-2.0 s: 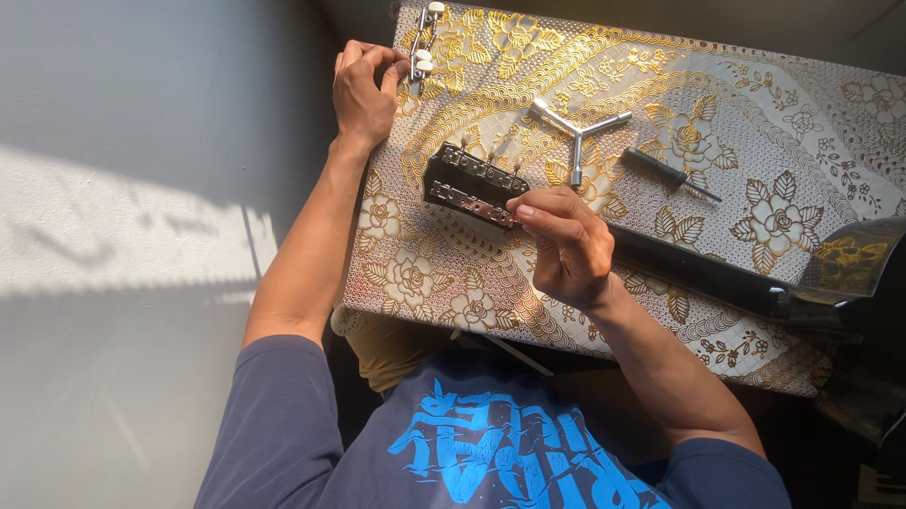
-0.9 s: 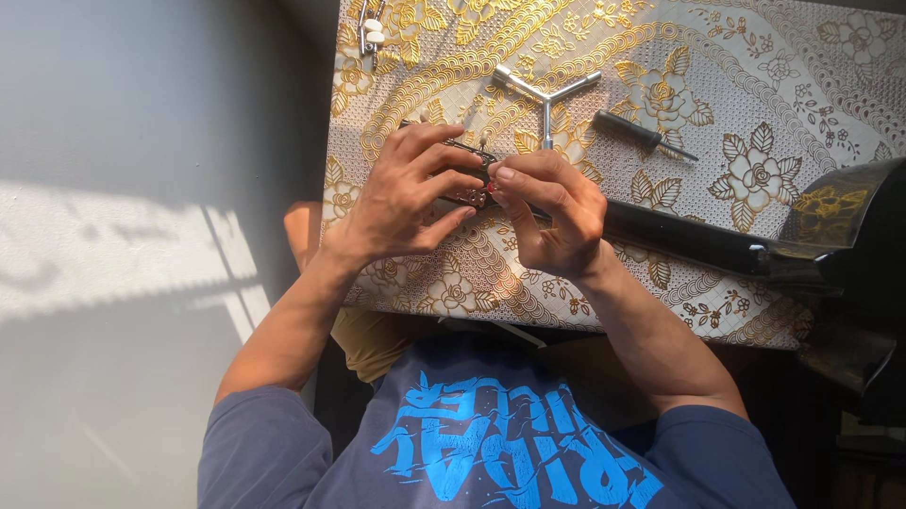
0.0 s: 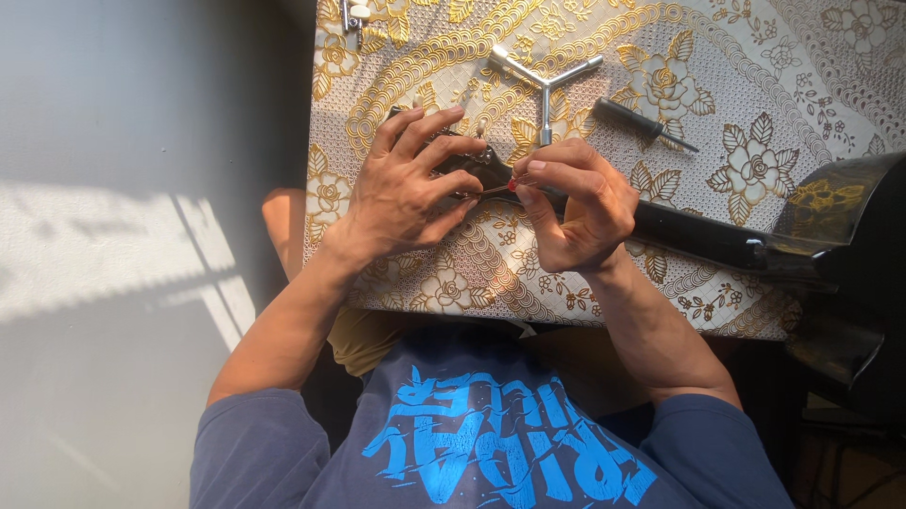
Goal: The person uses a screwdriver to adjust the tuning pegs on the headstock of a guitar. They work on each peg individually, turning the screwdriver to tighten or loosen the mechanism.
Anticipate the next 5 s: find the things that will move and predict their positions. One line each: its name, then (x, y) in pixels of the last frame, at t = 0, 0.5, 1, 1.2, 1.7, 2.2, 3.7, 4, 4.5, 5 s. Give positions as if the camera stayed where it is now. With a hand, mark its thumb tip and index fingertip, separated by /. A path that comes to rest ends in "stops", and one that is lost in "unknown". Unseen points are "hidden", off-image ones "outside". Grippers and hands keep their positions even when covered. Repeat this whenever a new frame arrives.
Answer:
small screwdriver with clear and red handle: (515, 185) (513, 187) (494, 205) (497, 209) (497, 201) (503, 200) (497, 191) (501, 206) (505, 202) (514, 194)
right hand: (517, 183)/(524, 169) (516, 187)/(521, 176) (496, 203)/(502, 199) (492, 213)/(508, 208) (495, 206)/(518, 207) (492, 203)/(522, 201) (507, 199)/(517, 195) (492, 220)/(510, 209) (507, 204)/(516, 198) (517, 190)/(530, 183)

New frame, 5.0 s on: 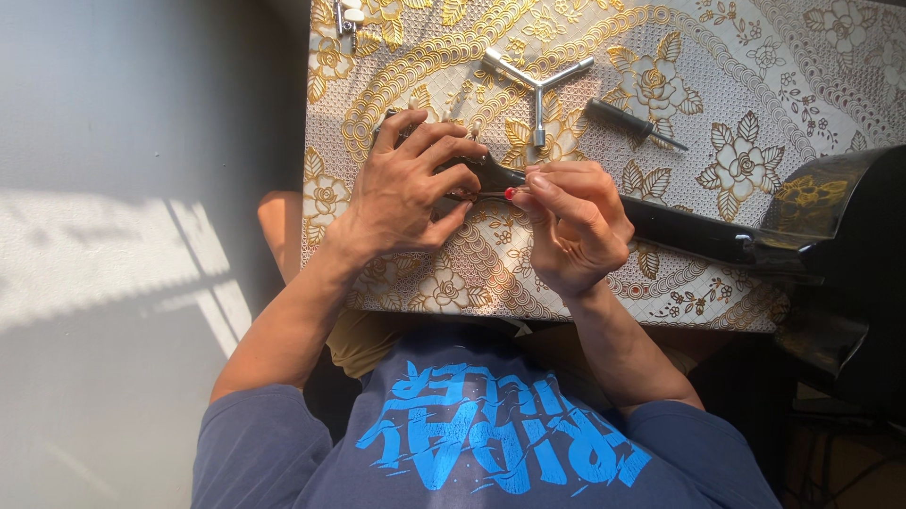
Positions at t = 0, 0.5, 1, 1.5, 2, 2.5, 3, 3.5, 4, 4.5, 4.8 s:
right hand: (514, 189)/(528, 182) (517, 210)/(539, 189) (523, 202)/(536, 187) (531, 203)/(534, 188) (516, 206)/(541, 186) (521, 194)/(543, 182) (527, 189)/(550, 172) (522, 202)/(539, 181) (528, 200)/(542, 182) (527, 211)/(527, 195) (515, 203)/(535, 186)

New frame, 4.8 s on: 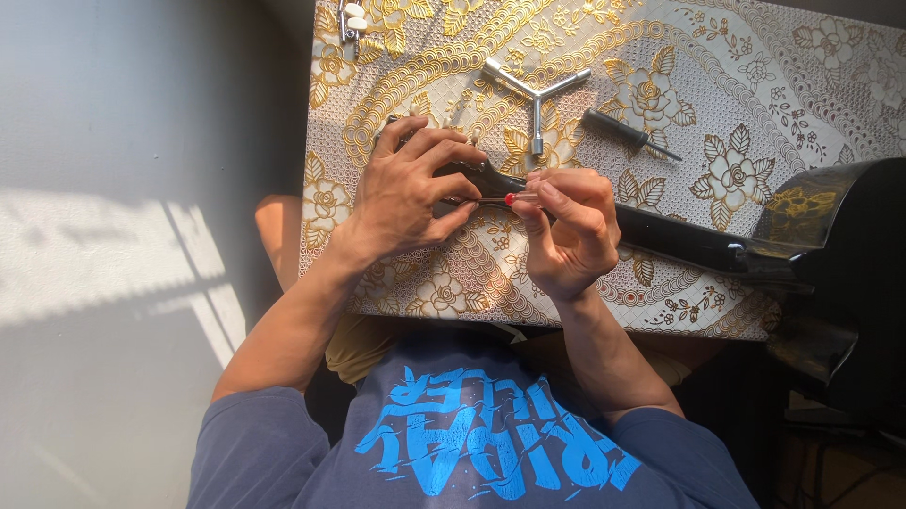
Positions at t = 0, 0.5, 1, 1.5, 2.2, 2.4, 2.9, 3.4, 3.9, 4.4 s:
right hand: (517, 207)/(537, 190) (522, 212)/(538, 192) (543, 204)/(546, 191) (529, 209)/(541, 195) (523, 215)/(539, 197) (523, 212)/(542, 196) (519, 219)/(539, 196) (529, 213)/(544, 196) (535, 212)/(543, 197) (539, 206)/(547, 200)

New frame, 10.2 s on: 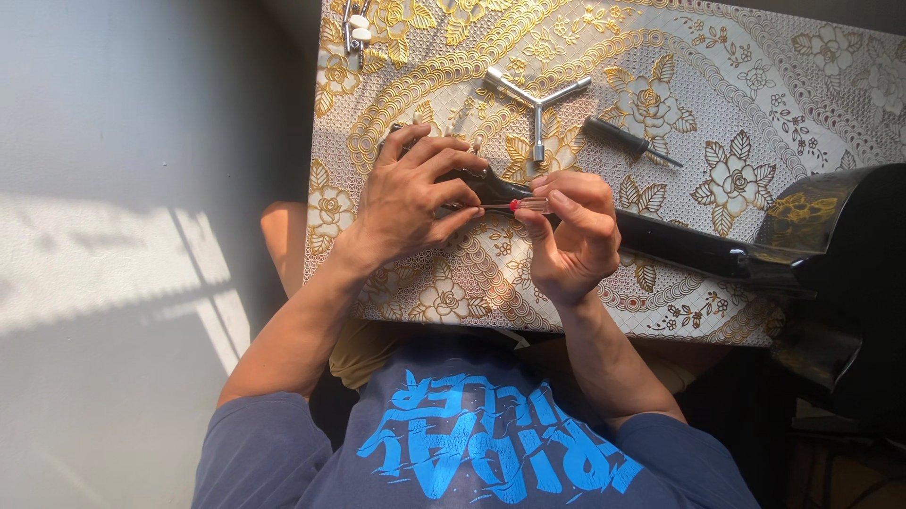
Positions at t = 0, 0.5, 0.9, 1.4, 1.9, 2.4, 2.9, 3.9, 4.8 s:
metal tuning peg mounting plate: hidden hidden hidden hidden hidden (428, 205) (428, 205) (434, 195) (448, 186)
left hand: (483, 205)/(473, 203) (484, 203)/(472, 202) (480, 203)/(472, 201) (480, 206)/(472, 205) (480, 203)/(472, 201) (473, 200)/(464, 199) (357, 77)/(356, 75) (319, 26)/(321, 13) (422, 167)/(412, 177)
right hand: (521, 212)/(550, 196) (522, 223)/(540, 201) (531, 221)/(540, 207) (522, 230)/(523, 218) (527, 195)/(528, 170) (470, 216)/(469, 192) (466, 213)/(464, 195) (468, 211)/(470, 195) (483, 207)/(482, 193)

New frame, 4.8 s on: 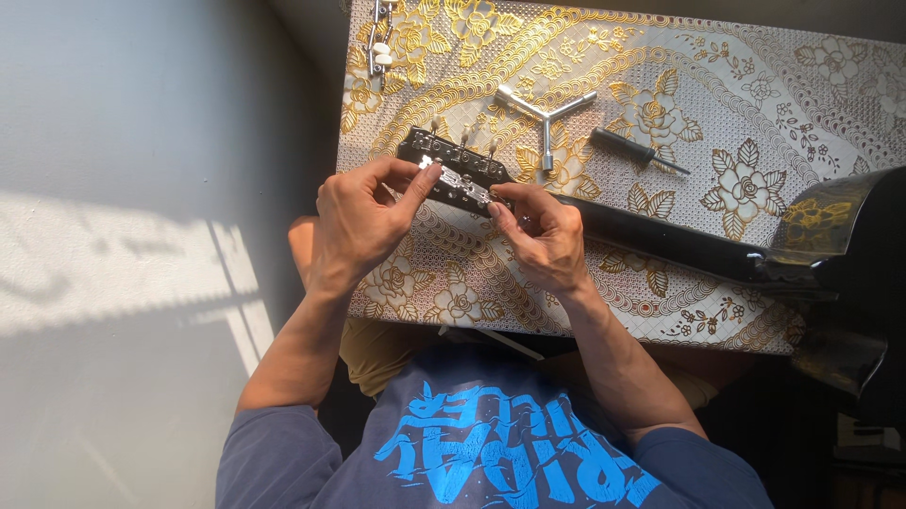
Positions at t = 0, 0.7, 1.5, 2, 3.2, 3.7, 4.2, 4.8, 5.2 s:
small screwdriver with clear and red handle: (524, 221) (521, 245) (514, 245) (514, 245) (521, 247) (531, 249) (584, 185) (589, 192) (589, 192)
metal tuning peg mounting plate: (457, 181) (405, 180) (349, 40) (352, 39) (359, 41) stops
black acoustic guitar: (705, 253) (705, 253) (705, 253) (705, 253) (705, 253) (700, 249) (712, 259) (718, 268) (670, 259)
left hand: (434, 166)/(426, 176) (386, 139)/(390, 144) outside/(342, 2) outside/(337, 34) (347, 55)/(316, 17) (423, 164)/(407, 118) (421, 176)/(425, 169) (418, 188)/(416, 180) (411, 187)/(425, 162)
right hand: (492, 206)/(492, 193) (484, 228)/(480, 211) (480, 229)/(477, 220) (480, 229)/(477, 219) (484, 230)/(481, 219) (507, 225)/(485, 211) (584, 186)/(583, 174) (593, 168)/(600, 160) (610, 154)/(612, 136)

